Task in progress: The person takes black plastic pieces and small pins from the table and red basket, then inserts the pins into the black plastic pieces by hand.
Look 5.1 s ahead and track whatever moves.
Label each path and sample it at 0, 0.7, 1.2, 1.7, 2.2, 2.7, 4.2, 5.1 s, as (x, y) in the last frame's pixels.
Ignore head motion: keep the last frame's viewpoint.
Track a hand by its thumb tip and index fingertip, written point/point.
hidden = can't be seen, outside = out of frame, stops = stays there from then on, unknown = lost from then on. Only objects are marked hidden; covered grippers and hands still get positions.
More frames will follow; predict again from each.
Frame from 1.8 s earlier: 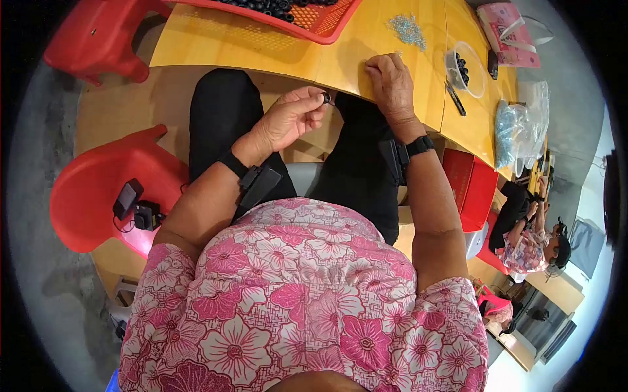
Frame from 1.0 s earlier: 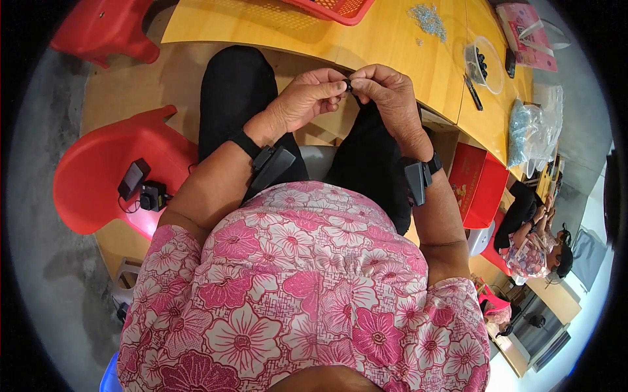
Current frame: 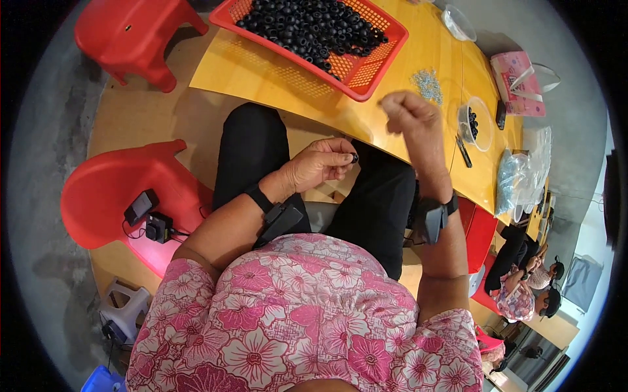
small black plastic piece: hidden hidden hidden hidden (385, 136) (382, 153) (370, 152) (362, 154)
left hand: (349, 158)/(352, 157) (349, 151)/(353, 149) (349, 153)/(353, 151) (348, 149)/(352, 147) (347, 143)/(354, 145) (347, 151)/(354, 150) stops
right hand: (385, 103)/(381, 109) (358, 56)/(363, 49) (353, 54)/(363, 47) (356, 50)/(363, 44) (387, 143)/(380, 137) (389, 157)/(378, 150) (379, 156)/(378, 151) (366, 157)/(363, 148)

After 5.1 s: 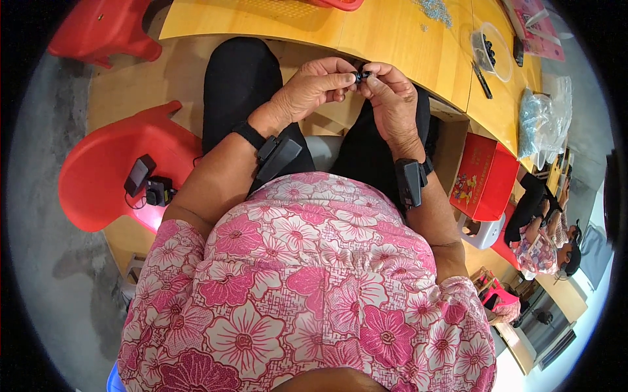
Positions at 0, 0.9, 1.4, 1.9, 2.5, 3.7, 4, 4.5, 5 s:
small black plastic piece: (365, 74) (362, 76) (360, 75) (364, 74) (359, 75) (356, 76) stops
right hand: (370, 78)/(365, 68) (365, 80)/(361, 70) (363, 81)/(363, 70) (371, 74)/(363, 69) (370, 73)/(357, 72) (363, 76)/(358, 72) (363, 76)/(356, 71) stops

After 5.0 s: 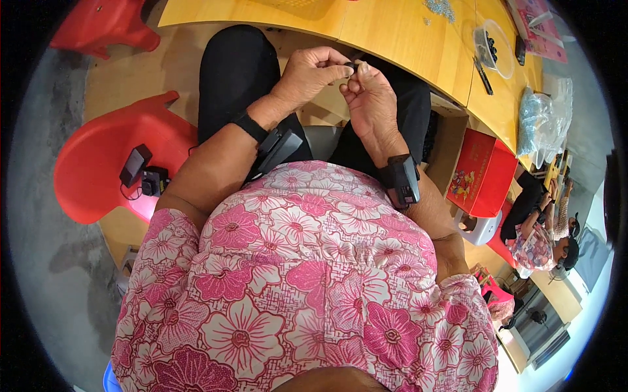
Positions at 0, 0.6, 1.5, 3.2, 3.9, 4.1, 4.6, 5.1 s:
small black plastic piece: (350, 67) (351, 65) (349, 71) (357, 79) (356, 74) (356, 74) (351, 69) (349, 68)
small black plastic piece: (355, 68) (354, 66) (352, 72) (362, 79) (359, 74) (359, 73) (354, 68) (352, 67)
right hand: (364, 66)/(356, 65) (361, 66)/(359, 64) (356, 71)/(357, 72) (372, 75)/(360, 70) (363, 72)/(360, 69) (361, 73)/(360, 69) (344, 78)/(358, 62) (345, 76)/(354, 60)

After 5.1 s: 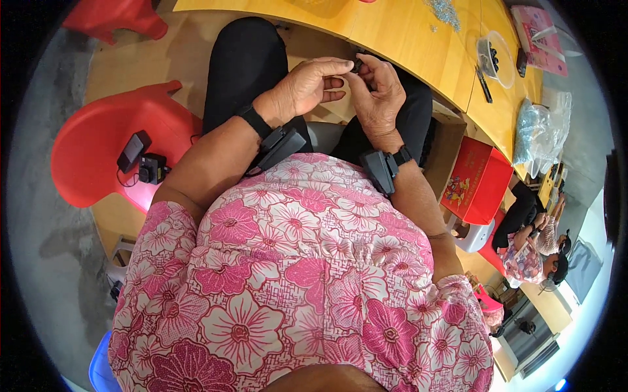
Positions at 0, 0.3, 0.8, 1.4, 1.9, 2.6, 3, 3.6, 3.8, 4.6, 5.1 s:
small black plastic piece: (355, 67) (355, 71) (356, 74) (360, 77) (359, 80) stops
small black plastic piece: (358, 66) (357, 71) (358, 74) (362, 78) (359, 82) stops
left hand: (346, 64)/(349, 67) (343, 68)/(350, 69) (344, 71)/(352, 73) (349, 75)/(355, 73) (364, 102)/(369, 65) (350, 78)/(359, 72) (349, 82)/(354, 81) (365, 97)/(368, 75) (369, 108)/(369, 71) stops
right hand: (350, 74)/(361, 59) (350, 79)/(358, 61) (351, 83)/(361, 66) (356, 84)/(364, 67) (358, 88)/(366, 70) stops

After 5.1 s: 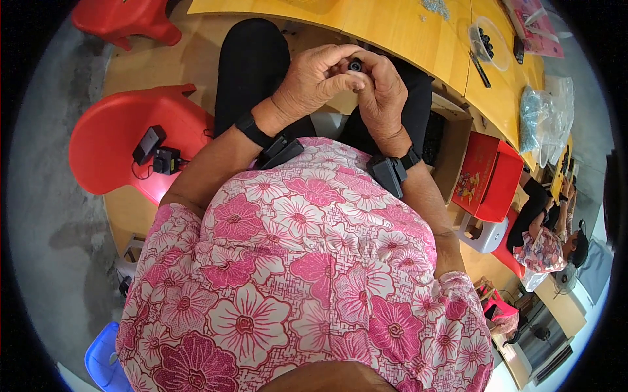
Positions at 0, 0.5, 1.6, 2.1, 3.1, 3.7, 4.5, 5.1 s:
left hand: (363, 88)/(362, 53) (349, 68)/(355, 62) (351, 66)/(354, 58) (349, 66)/(352, 58) (345, 65)/(350, 67) (359, 85)/(362, 54) (347, 70)/(348, 66) (347, 71)/(346, 66)
right hand: (350, 72)/(357, 56) (354, 72)/(361, 52) (362, 61)/(358, 52) (360, 66)/(359, 50) (350, 73)/(354, 55) (353, 75)/(354, 57) (359, 66)/(354, 55) (357, 65)/(353, 61)

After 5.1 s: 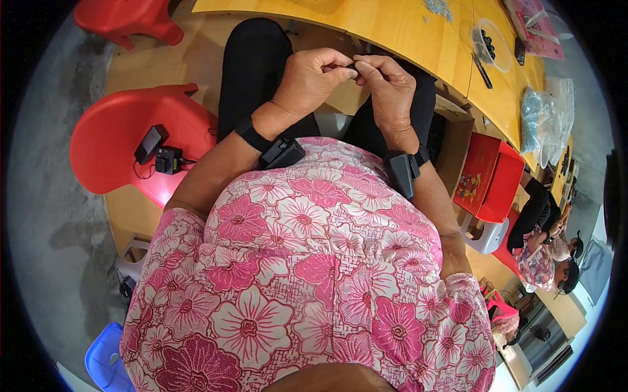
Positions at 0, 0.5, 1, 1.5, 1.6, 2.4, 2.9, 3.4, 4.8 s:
left hand: (350, 72)/(349, 66) (350, 69)/(353, 67) (350, 72)/(350, 73) (353, 73)/(350, 71) (353, 73)/(350, 71) (354, 73)/(353, 73) (353, 72)/(355, 71) (355, 74)/(355, 77) (368, 94)/(368, 61)
right hand: (360, 66)/(356, 62) (355, 79)/(357, 57) (353, 79)/(355, 60) (362, 68)/(357, 60) (362, 68)/(357, 59) (363, 68)/(356, 60) (356, 80)/(358, 61) (350, 81)/(358, 65) (360, 80)/(361, 63)

